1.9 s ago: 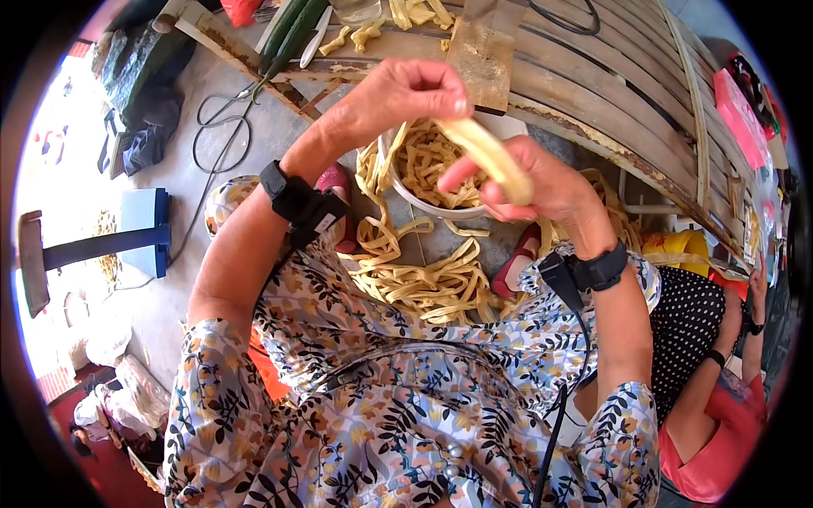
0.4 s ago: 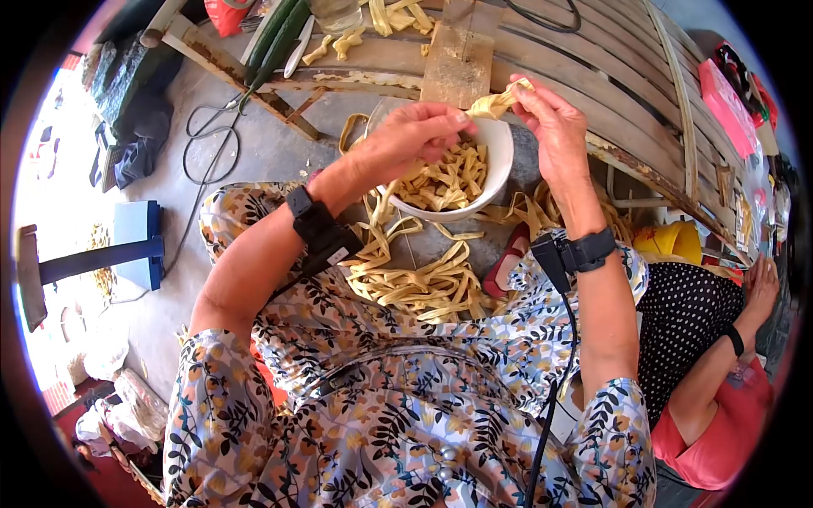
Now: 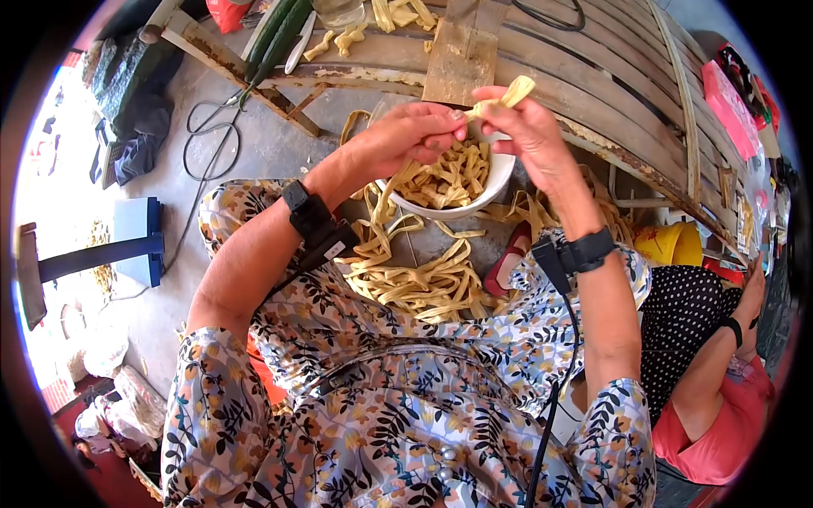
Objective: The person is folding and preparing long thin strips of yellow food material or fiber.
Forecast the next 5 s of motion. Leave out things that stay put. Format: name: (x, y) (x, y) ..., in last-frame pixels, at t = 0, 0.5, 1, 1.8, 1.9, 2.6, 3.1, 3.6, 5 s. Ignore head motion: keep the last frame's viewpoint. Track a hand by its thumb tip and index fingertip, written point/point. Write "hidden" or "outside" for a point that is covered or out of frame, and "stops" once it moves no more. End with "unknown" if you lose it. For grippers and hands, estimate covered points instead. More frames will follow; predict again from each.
long yellow tofu skin strip: (475, 113) (471, 115) (470, 91) (474, 16) (472, 17) (468, 96) (482, 134) (486, 95) (493, 90)
left hand: (461, 115)/(459, 138) (450, 119)/(446, 140) (446, 92)/(442, 114) (449, 15)/(445, 24) (448, 17)/(445, 24) (463, 104)/(465, 96) (458, 129)/(466, 123) (459, 113)/(464, 134) (471, 85)/(475, 100)
right hand: (487, 105)/(480, 95) (486, 114)/(482, 106) (490, 87)/(486, 80) (505, 15)/(503, 20) (500, 18)/(498, 22) (494, 91)/(489, 86) (476, 120)/(471, 135) (482, 111)/(450, 102) (528, 72)/(521, 66)

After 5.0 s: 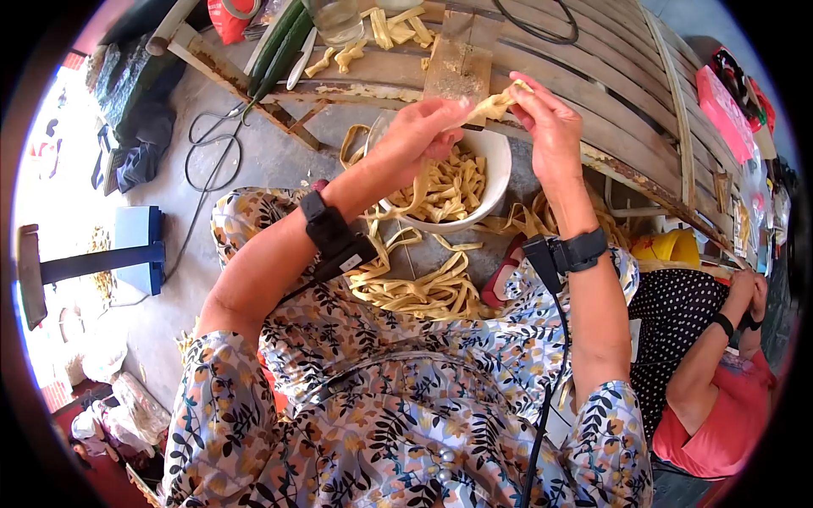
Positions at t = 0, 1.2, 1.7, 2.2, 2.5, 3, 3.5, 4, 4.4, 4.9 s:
long yellow tofu skin strip: (485, 109) (475, 126) (475, 115) (475, 112) (470, 118) (461, 94) (459, 33) (438, 43) (479, 139) (480, 112)
left hand: (465, 104)/(469, 119) (452, 131)/(453, 145) (483, 126)/(482, 136) (483, 123)/(482, 131) (457, 128)/(465, 136) (438, 107)/(443, 114) (423, 32)/(425, 46) (415, 54)/(422, 63) (463, 141)/(466, 127) (450, 125)/(459, 146)
right hand: (519, 90)/(513, 84) (496, 108)/(492, 115) (492, 97)/(481, 101) (488, 97)/(476, 99) (485, 99)/(481, 104) (493, 86)/(489, 82) (505, 34)/(504, 34) (497, 66)/(495, 69) (482, 116)/(480, 120) (471, 138)/(449, 122)

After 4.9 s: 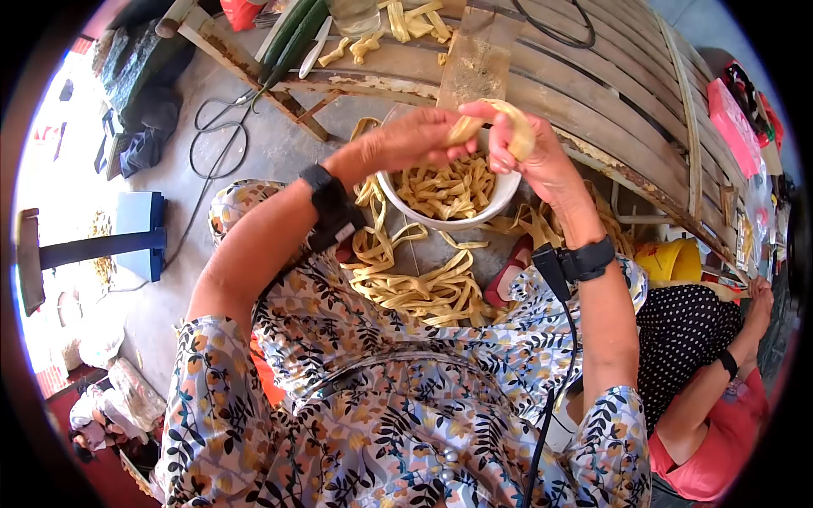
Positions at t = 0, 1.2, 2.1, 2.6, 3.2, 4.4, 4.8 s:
long yellow tofu skin strip: (500, 110) (486, 121) (490, 129) (489, 133) (483, 122) (477, 131) (475, 135)
left hand: (468, 122)/(476, 144) (481, 102)/(484, 113) (478, 130)/(481, 151) (468, 137)/(468, 151) (492, 133)/(485, 131) (474, 136)/(476, 150) (465, 138)/(467, 156)
right hand: (491, 137)/(468, 119) (509, 110)/(501, 105) (500, 116)/(498, 114) (513, 114)/(506, 125) (502, 111)/(500, 116) (484, 129)/(483, 122) (486, 131)/(484, 126)

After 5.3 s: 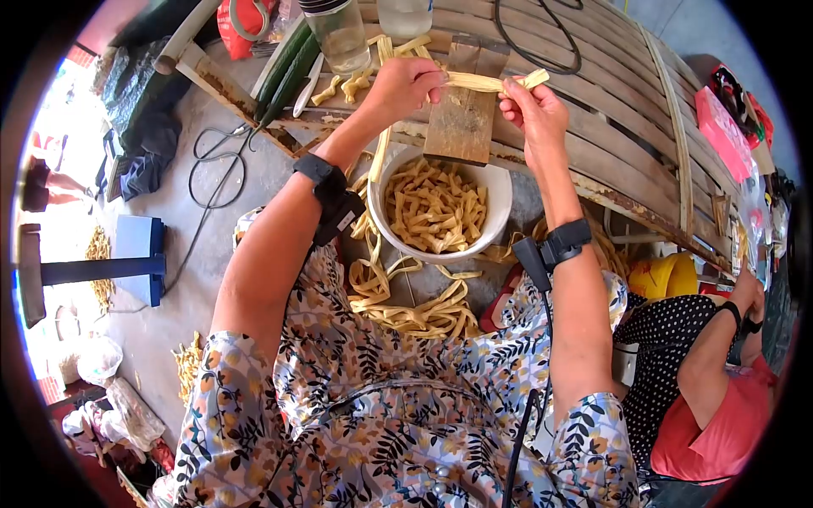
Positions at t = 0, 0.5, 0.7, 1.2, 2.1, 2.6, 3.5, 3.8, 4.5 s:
long yellow tofu skin strip: (470, 81) (477, 96) (464, 123) (465, 73) (462, 79) (456, 111) (450, 194) (457, 206) (450, 180)
left hand: (443, 78)/(441, 88) (461, 107)/(469, 123) (461, 132)/(470, 156) (444, 72)/(440, 88) (436, 74)/(435, 88) (440, 118)/(453, 135) (441, 169)/(460, 201) (460, 224)/(466, 226) (440, 180)/(439, 164)
right hand: (511, 81)/(508, 82) (520, 67)/(517, 66) (507, 70)/(505, 65) (507, 71)/(507, 75) (497, 78)/(499, 81) (499, 123)/(496, 121) (455, 203)/(446, 196) (456, 188)/(457, 194) (451, 191)/(448, 188)

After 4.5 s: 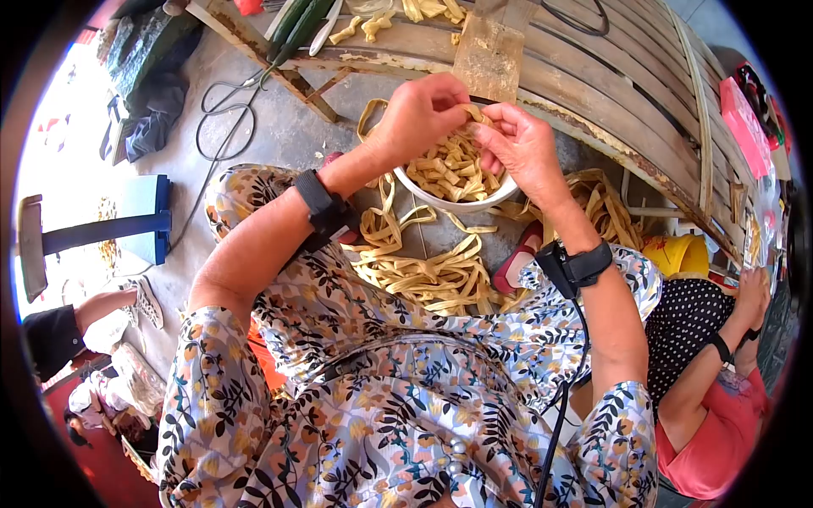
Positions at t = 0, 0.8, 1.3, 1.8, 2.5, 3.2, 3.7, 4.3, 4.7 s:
long yellow tofu skin strip: (476, 116) (490, 147) (463, 96) (461, 102) (462, 91) (477, 41) (491, 57) (494, 103) (477, 65)
left hand: (465, 115)/(465, 99) (473, 155)/(481, 142) (438, 62)/(409, 91) (467, 93)/(472, 108) (467, 86)/(465, 91) (458, 17)/(474, 28) (479, 41)/(490, 53) (485, 75)/(490, 89) (471, 51)/(483, 65)
right hand: (477, 126)/(474, 124) (488, 126)/(470, 146) (486, 122)/(483, 123) (480, 128)/(474, 130) (488, 116)/(481, 116) (519, 65)/(512, 65) (521, 48)/(519, 48) (501, 68)/(495, 66) (498, 79)/(491, 76)

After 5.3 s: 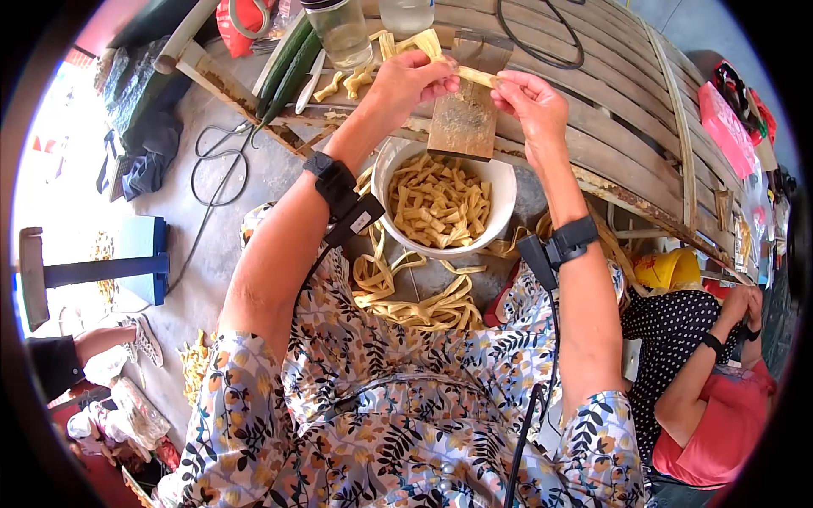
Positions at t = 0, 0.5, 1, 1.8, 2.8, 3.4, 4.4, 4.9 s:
long yellow tofu skin strip: (457, 70) (459, 66) (459, 64) (417, 183) hidden hidden hidden hidden
small yellow tofu skin piece: hidden hidden hidden (507, 113) hidden hidden (440, 83) (440, 83)
short yellow tofu skin strip: (462, 269) (462, 269) (462, 269) (462, 269) (462, 269) (457, 270) (381, 291) (455, 183)
left hand: (450, 66)/(455, 68) (452, 62)/(452, 64) (453, 61)/(454, 64) (430, 167)/(423, 188) (428, 231)/(420, 236) (427, 220)/(423, 221) (429, 235)/(434, 227) (444, 181)/(442, 176)
right hand: (503, 83)/(501, 75) (500, 73)/(501, 68) (498, 71)/(498, 68) (522, 113)/(517, 106) (460, 292)/(457, 279) (468, 275)/(474, 258) (393, 291)/(394, 295) (475, 166)/(468, 171)

